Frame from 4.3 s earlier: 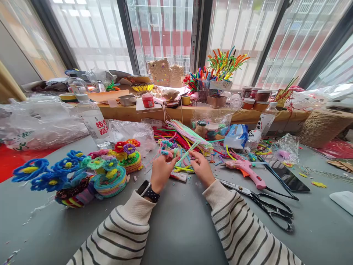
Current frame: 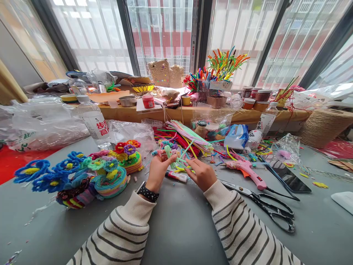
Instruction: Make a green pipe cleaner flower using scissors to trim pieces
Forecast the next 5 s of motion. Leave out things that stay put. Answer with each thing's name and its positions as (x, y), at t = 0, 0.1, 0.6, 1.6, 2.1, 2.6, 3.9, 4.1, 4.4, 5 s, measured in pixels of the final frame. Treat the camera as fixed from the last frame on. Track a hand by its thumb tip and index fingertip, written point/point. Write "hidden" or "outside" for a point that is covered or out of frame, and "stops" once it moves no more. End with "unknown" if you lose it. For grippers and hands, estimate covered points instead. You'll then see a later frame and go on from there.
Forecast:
light green pipe cleaner flower: (170, 154) (170, 154) (169, 153) (172, 153) (187, 161) (188, 161) (186, 168) (180, 157) (178, 158) (175, 153)
left hand: (177, 156)/(173, 152) (177, 157)/(172, 153) (176, 155)/(170, 153) (176, 154)/(173, 156) (190, 169)/(188, 167) (186, 167)/(184, 169) (191, 170)/(190, 172) (183, 160)/(182, 163) (176, 161)/(175, 158) (173, 155)/(174, 153)
right hand: (187, 168)/(185, 160) (186, 167)/(184, 161) (187, 166)/(184, 160) (195, 158)/(191, 156) (191, 161)/(190, 158) (193, 162)/(190, 161) (190, 164)/(184, 160) (193, 161)/(193, 149) (192, 162)/(193, 152) (190, 160)/(191, 154)

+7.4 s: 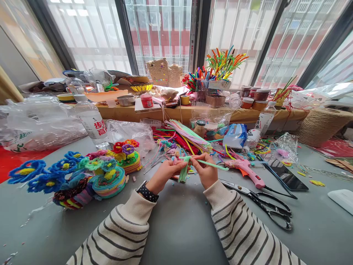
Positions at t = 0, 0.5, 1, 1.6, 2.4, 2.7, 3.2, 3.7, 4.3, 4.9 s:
left hand: (188, 163)/(189, 168) (186, 159)/(185, 162) (186, 159)/(192, 158) (186, 158)/(187, 163) (187, 160)/(186, 165) (185, 157)/(187, 159) (186, 160)/(189, 154) (187, 164)/(190, 156) (186, 161)/(185, 161) (186, 162)/(182, 167)
right hand: (192, 159)/(195, 160) (193, 158)/(196, 159) (190, 161)/(192, 162) (188, 162)/(189, 161) (190, 162)/(185, 159) (191, 161)/(185, 158) (190, 163)/(186, 163) (191, 163)/(189, 164) stops

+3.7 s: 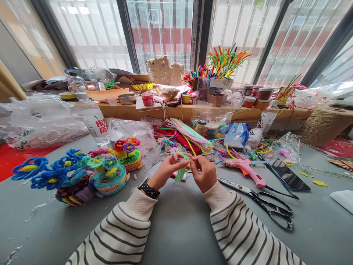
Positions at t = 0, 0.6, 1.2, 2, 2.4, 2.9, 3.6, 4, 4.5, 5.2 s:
light green pipe cleaner flower: (183, 167) (181, 163) (181, 162) (182, 159) (185, 161) (185, 161) (187, 162) (186, 165) (186, 168) (193, 146)
left hand: (187, 162)/(190, 155) (187, 160)/(186, 160) (187, 161)/(183, 166) (187, 162)/(187, 167) (184, 162)/(187, 162) (183, 164)/(188, 164) (186, 164)/(185, 171) (185, 166)/(186, 173) (181, 169)/(181, 175) (180, 153)/(182, 143)
right hand: (191, 162)/(189, 163) (191, 162)/(190, 165) (190, 162)/(189, 166) (188, 164)/(182, 156) (190, 162)/(190, 162) (189, 163)/(188, 164) (193, 159)/(193, 164) (188, 168)/(191, 171) (185, 172)/(188, 172) (199, 153)/(199, 160)

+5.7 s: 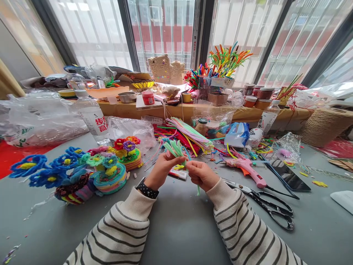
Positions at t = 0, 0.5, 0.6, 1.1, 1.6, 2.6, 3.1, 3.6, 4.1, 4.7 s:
left hand: (185, 159)/(185, 159) (185, 157)/(186, 155) (186, 158)/(188, 157) (185, 159)/(183, 161) (185, 156)/(181, 160) (184, 157)/(184, 157) (185, 157)/(174, 162) (186, 159)/(190, 153) (186, 158)/(182, 163) (185, 159)/(182, 162)

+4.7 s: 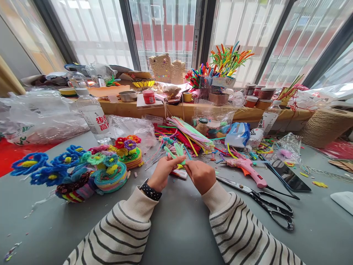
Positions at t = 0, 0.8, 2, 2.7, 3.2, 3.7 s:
light green pipe cleaner flower: (178, 152) (176, 150) (182, 148) (193, 154) (200, 154) (197, 154)
left hand: (186, 158)/(183, 161) (186, 157)/(183, 161) (184, 154)/(181, 159) (192, 163)/(190, 169) (192, 163)/(189, 167) (191, 163)/(187, 168)
right hand: (185, 165)/(185, 170) (186, 164)/(181, 170) (193, 156)/(186, 162) (196, 156)/(193, 160) (196, 155)/(196, 158) (194, 158)/(194, 163)

